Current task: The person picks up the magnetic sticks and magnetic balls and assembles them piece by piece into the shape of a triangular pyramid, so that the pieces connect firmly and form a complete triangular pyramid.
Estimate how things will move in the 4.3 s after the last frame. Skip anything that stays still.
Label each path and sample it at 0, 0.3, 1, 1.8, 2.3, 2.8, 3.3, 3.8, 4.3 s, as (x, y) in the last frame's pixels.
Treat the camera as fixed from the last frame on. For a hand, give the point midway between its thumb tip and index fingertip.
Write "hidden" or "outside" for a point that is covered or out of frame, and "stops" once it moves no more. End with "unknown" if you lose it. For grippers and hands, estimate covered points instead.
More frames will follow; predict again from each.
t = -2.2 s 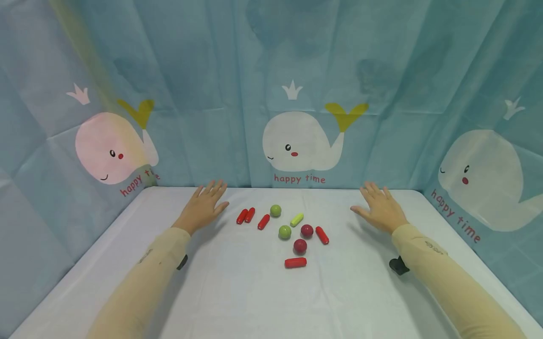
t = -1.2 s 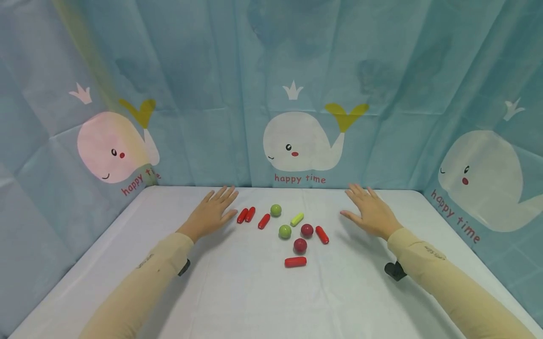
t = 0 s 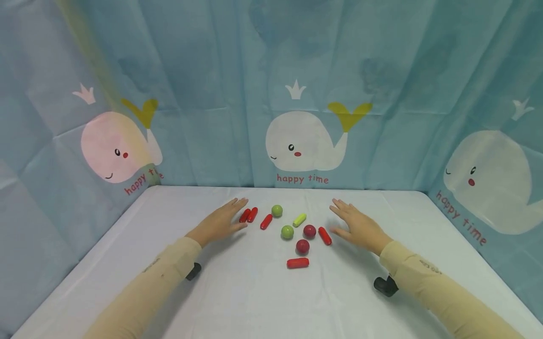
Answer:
red magnetic stick: (244, 216) (244, 216) (244, 216) (246, 214) (245, 215) (244, 217) (246, 211) (261, 218) (273, 226)
dark red magnetic ball: (310, 232) (310, 232) (310, 232) (310, 232) (308, 231) (308, 230) (306, 226) (304, 223) (299, 225)
left hand: (240, 215) (240, 214) (238, 214) (238, 219) (236, 220) (233, 222) (236, 215) (252, 222) (264, 230)
right hand: (327, 221) (322, 218) (313, 220) (302, 226) (302, 232) (303, 231) (302, 225) (300, 221) (296, 224)

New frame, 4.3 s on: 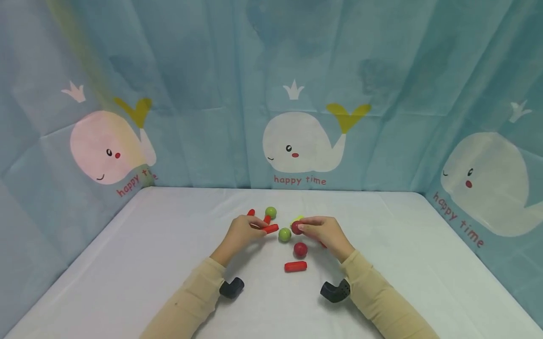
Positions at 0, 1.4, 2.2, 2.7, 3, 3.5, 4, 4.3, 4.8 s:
red magnetic stick: (271, 229) (282, 233) (288, 223) (298, 215) (298, 214) (299, 214) (296, 217) (294, 220) (289, 228)
dark red magnetic ball: (297, 228) (294, 232) (304, 222) (314, 215) (315, 216) (315, 216) (312, 218) (310, 221) (304, 227)
dark red magnetic ball: (300, 250) (300, 250) (300, 250) (300, 250) (300, 250) (300, 251) (279, 250) (270, 247) (269, 246)
left hand: (262, 232) (271, 236) (270, 233) (287, 242) (294, 246) (296, 251) (275, 251) (267, 248) (265, 246)
right hand: (294, 226) (290, 231) (301, 221) (311, 214) (312, 213) (312, 214) (309, 216) (307, 218) (301, 226)

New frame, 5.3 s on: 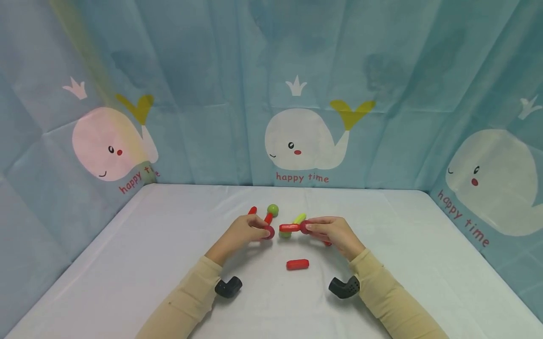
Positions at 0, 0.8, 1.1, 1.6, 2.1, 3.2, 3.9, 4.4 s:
red magnetic stick: (289, 228) (287, 231) (287, 229) (286, 227) (287, 231) (296, 237) stops
dark red magnetic ball: (305, 227) (302, 229) (302, 229) (301, 232) (302, 236) (313, 247) stops
dark red magnetic ball: (269, 232) (271, 232) (271, 229) (270, 224) (272, 225) (282, 229) stops
left hand: (263, 233) (265, 232) (266, 229) (264, 223) (266, 225) (264, 217) (263, 218) (263, 221)
right hand: (302, 225) (299, 228) (299, 227) (297, 230) (296, 233) (294, 240) (297, 236) (297, 236)

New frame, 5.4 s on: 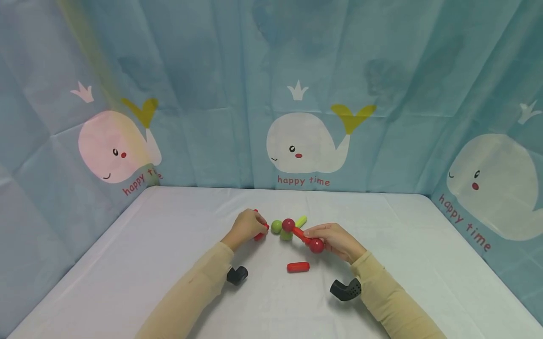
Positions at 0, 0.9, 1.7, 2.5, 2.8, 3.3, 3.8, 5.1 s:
red magnetic stick: (301, 234) (300, 236) (302, 239) (318, 230) (333, 228) (349, 229) (353, 231) (334, 233)
dark red magnetic ball: (316, 245) (315, 247) (319, 249) (335, 243) (348, 242) (365, 245) (369, 246) (349, 247)
dark red magnetic ball: (288, 225) (286, 227) (289, 228) (307, 219) (321, 216) (338, 218) (342, 219) (322, 222)
red magnetic stick: (261, 234) (270, 241) (277, 242) (293, 228) (307, 224) (323, 225) (327, 225) (308, 229)
green magnetic ball: (277, 227) (277, 227) (277, 227) (277, 227) (277, 227) (277, 227) (277, 227) (275, 244)
left hand: (260, 231) (269, 239) (275, 237) (263, 217) (275, 220) (292, 223) (282, 218) (266, 245)
right hand: (299, 237) (298, 238) (300, 239) (317, 232) (331, 229) (347, 231) (351, 233) (332, 235)

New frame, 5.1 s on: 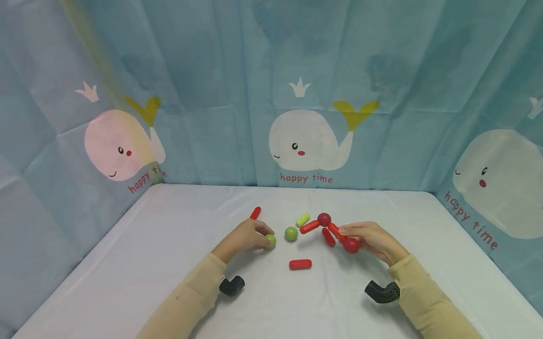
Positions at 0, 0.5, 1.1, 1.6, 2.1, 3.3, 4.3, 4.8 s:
red magnetic stick: (336, 231) (321, 233) (316, 238) (292, 233) (275, 236) stops
dark red magnetic ball: (351, 245) (337, 247) (332, 251) (306, 246) (287, 248) (288, 248) (289, 248) hidden
dark red magnetic ball: (324, 219) (310, 222) (304, 226) (282, 224) (265, 225) stops
red magnetic stick: (310, 227) (296, 230) (291, 236) (268, 232) (252, 234) stops
green magnetic ball: (270, 241) (270, 241) (277, 247) (253, 242) (238, 245) stops
red magnetic stick: (300, 264) (300, 264) (300, 264) (300, 264) (300, 264) (300, 264) (286, 263) (263, 255)
left hand: (268, 243) (265, 242) (271, 247) (250, 245) (235, 246) stops
right hand: (334, 233) (319, 236) (314, 239) (289, 236) (273, 239) (297, 253) (287, 265) (264, 257)

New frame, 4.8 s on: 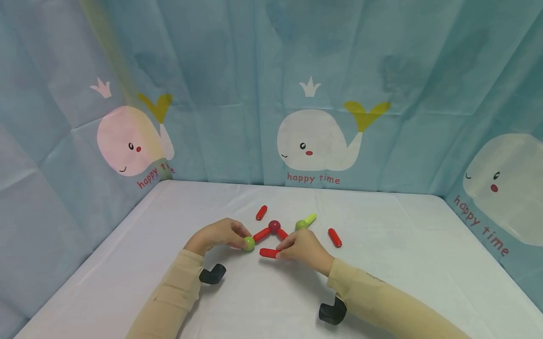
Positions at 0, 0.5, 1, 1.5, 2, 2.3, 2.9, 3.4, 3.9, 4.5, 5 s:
red magnetic stick: (261, 235) (262, 235) (262, 235) (262, 234) (264, 235) (265, 236) (268, 237) (270, 238) stops
green magnetic ball: (249, 244) (249, 243) (248, 243) (249, 244) (250, 244) (252, 246) (256, 249) (259, 249) stops
left hand: (244, 245) (243, 245) (244, 246) (243, 246) (246, 246) (247, 248) (251, 251) (254, 252) stops
right hand: (270, 255) (264, 251) (263, 250) (286, 235) (293, 246) (291, 249) stops

